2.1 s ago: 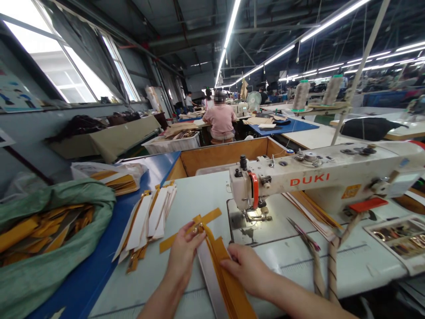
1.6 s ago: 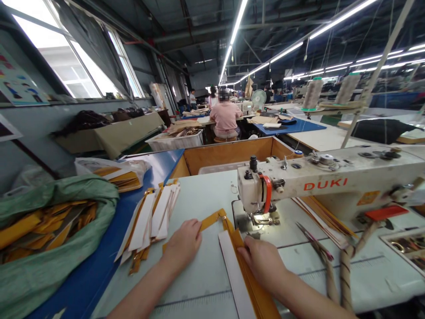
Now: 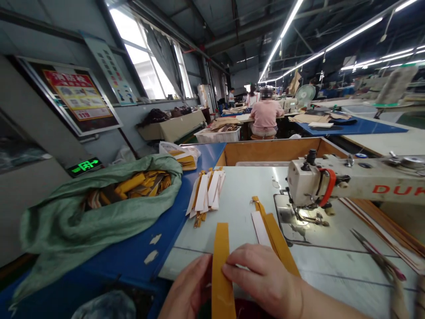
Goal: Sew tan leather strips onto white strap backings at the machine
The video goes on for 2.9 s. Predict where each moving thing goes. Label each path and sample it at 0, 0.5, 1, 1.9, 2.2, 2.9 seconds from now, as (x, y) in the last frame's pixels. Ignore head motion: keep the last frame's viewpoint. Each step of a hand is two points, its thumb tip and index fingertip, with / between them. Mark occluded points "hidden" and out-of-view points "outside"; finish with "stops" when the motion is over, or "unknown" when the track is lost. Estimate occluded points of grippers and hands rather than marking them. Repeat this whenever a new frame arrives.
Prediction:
tan leather strip with white back: (222, 270) (210, 248) (208, 246) (199, 249) stops
left hand: (209, 258)/(214, 261) (210, 247)/(207, 250) (209, 246)/(204, 252) (203, 251)/(198, 256) (203, 255)/(199, 262) (206, 254)/(203, 263)
right hand: (231, 279)/(222, 280) (239, 267)/(237, 272) (244, 254)/(250, 273) (241, 243)/(242, 251) (223, 257)/(224, 257) (224, 253)/(224, 260)

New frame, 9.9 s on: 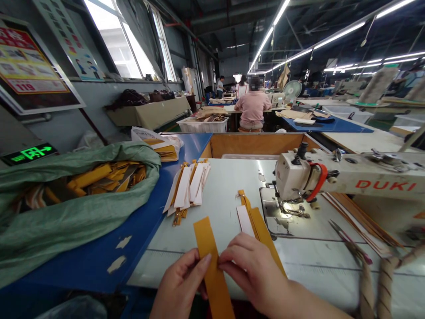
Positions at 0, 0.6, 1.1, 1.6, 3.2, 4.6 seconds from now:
tan leather strip with white back: (213, 269) (214, 269) (217, 271) (216, 271) (209, 275) (239, 293)
left hand: (217, 258)/(214, 274) (216, 257)/(216, 269) (218, 261)/(215, 277) (215, 256)/(211, 273) (207, 262)/(205, 259) unknown
right hand: (221, 264)/(219, 269) (225, 258)/(224, 263) (227, 254)/(225, 264) (231, 256)/(233, 266) (228, 309)/(222, 304) (246, 308)/(247, 304)

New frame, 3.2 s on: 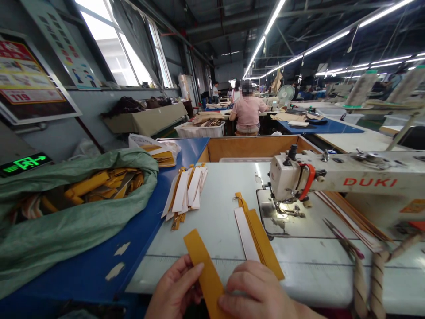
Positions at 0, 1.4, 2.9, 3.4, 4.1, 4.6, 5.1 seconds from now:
tan zipper with sewn white-backed strips: (254, 237) (254, 237) (268, 234) (265, 221) (262, 209) stops
tan leather strip with white back: (207, 276) (235, 291) (264, 250) (273, 249) (272, 241) (271, 237) (273, 235)
right hand: (225, 307)/(219, 304) (241, 303)/(243, 302) (274, 265)/(267, 249) (279, 265)/(274, 255) (271, 262)/(270, 255) (271, 255)/(272, 252) (271, 251)/(272, 250)

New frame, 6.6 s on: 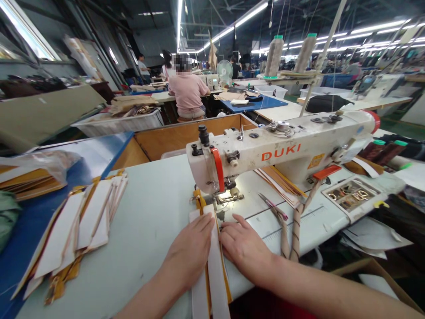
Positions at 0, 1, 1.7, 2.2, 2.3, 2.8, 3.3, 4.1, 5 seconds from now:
tan zipper with sewn white-backed strips: (202, 266) (212, 261) (213, 261) (211, 231) (212, 232) (212, 234) (213, 234) (213, 233) hidden
tan leather strip with white back: (216, 264) (223, 250) (223, 250) (224, 238) (224, 237) (225, 237) (225, 235) (225, 233) hidden
pink thread snips on a fabric cord: (274, 207) (274, 207) (274, 207) (274, 207) (274, 207) (274, 207) (274, 207) (274, 207) (271, 193)
left hand: (207, 235)/(215, 221) (219, 223)/(223, 211) (219, 217)/(223, 207) (227, 291)/(232, 267) (221, 294)/(234, 276) (221, 291)/(237, 276) (220, 291)/(238, 276) (228, 290)/(240, 277) unknown
right hand: (219, 242)/(220, 245) (223, 231)/(228, 235) (221, 229)/(226, 231) (246, 266)/(236, 264) (249, 269)/(237, 268) (256, 256)/(245, 253) (268, 238)/(256, 232) (248, 270)/(238, 268) (271, 200)/(268, 201)

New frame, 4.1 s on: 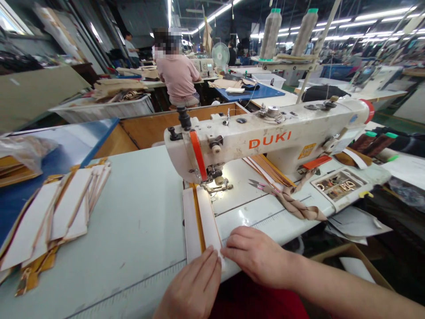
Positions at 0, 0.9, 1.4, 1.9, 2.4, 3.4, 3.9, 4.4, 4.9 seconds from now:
pink thread snips on a fabric cord: (262, 187) (258, 183) (277, 203) (335, 176) (333, 180) stops
right hand: (231, 259)/(222, 256) (260, 191)/(257, 192) (285, 210)/(280, 208) (336, 179)/(335, 178) (233, 259)/(226, 259) (223, 235)/(217, 234) (208, 222)/(208, 216) (207, 217)/(209, 213) (219, 234)/(214, 231)

